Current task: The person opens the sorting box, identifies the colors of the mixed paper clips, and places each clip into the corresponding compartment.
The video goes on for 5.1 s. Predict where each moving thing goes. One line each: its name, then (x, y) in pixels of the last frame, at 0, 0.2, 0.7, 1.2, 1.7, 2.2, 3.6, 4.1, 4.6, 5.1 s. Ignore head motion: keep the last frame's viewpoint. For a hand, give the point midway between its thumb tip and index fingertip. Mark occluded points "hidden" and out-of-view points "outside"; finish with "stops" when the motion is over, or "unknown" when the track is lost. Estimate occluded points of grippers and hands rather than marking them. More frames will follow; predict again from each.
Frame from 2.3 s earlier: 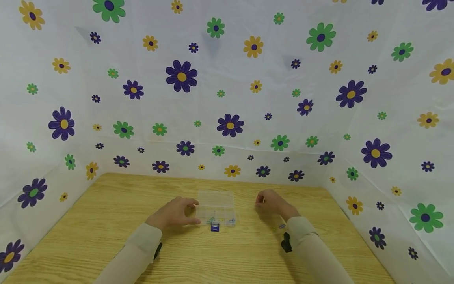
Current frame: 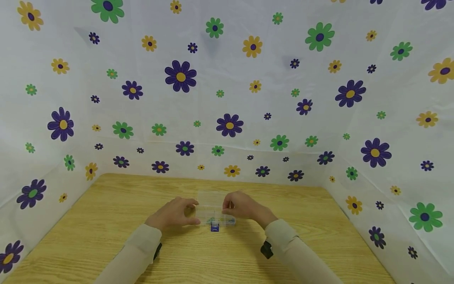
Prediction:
right hand: (225, 210) (223, 212) (218, 216) (219, 216) (221, 213) (235, 208) (275, 224) (275, 224) (275, 223) (270, 219)

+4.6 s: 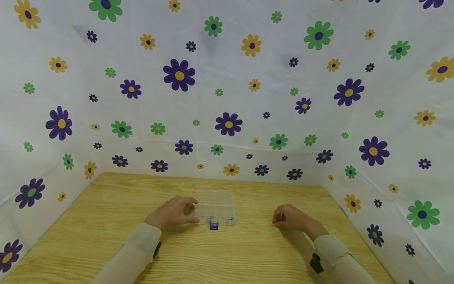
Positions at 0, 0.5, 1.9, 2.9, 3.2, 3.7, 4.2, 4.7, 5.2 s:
yellow paper clip: (273, 223) (267, 221) (229, 214) (223, 217) (220, 219) (220, 219) (220, 219) hidden hidden
right hand: (274, 221) (269, 218) (233, 209) (225, 213) (229, 208) (254, 205) (270, 215) (278, 224) (283, 233)

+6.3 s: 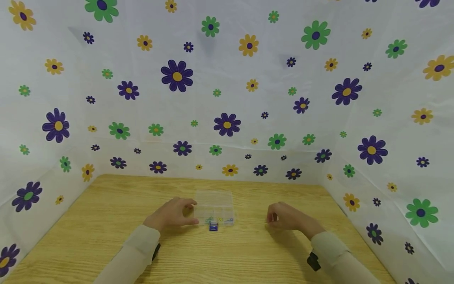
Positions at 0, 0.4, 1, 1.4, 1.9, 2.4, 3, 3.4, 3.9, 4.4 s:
yellow paper clip: (267, 225) (248, 218) (227, 216) (221, 217) (220, 219) (220, 221) (220, 221) hidden hidden hidden
right hand: (268, 221) (250, 216) (230, 213) (224, 214) (223, 215) (226, 214) (253, 206) (269, 211) (278, 220) (279, 221)

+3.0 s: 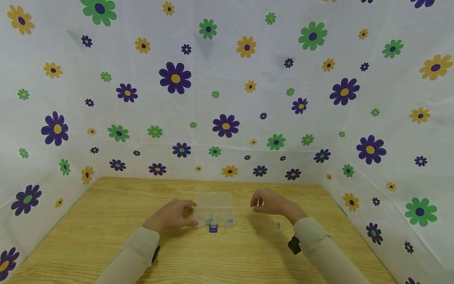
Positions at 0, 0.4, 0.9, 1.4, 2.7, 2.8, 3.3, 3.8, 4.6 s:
blue paper clip: (279, 226) (279, 226) (279, 226) (279, 226) (258, 215) (254, 214) (236, 214) (230, 218) (230, 221)
right hand: (253, 207) (269, 212) (277, 220) (279, 222) (262, 213) (258, 212) (241, 211) (234, 214) (233, 216)

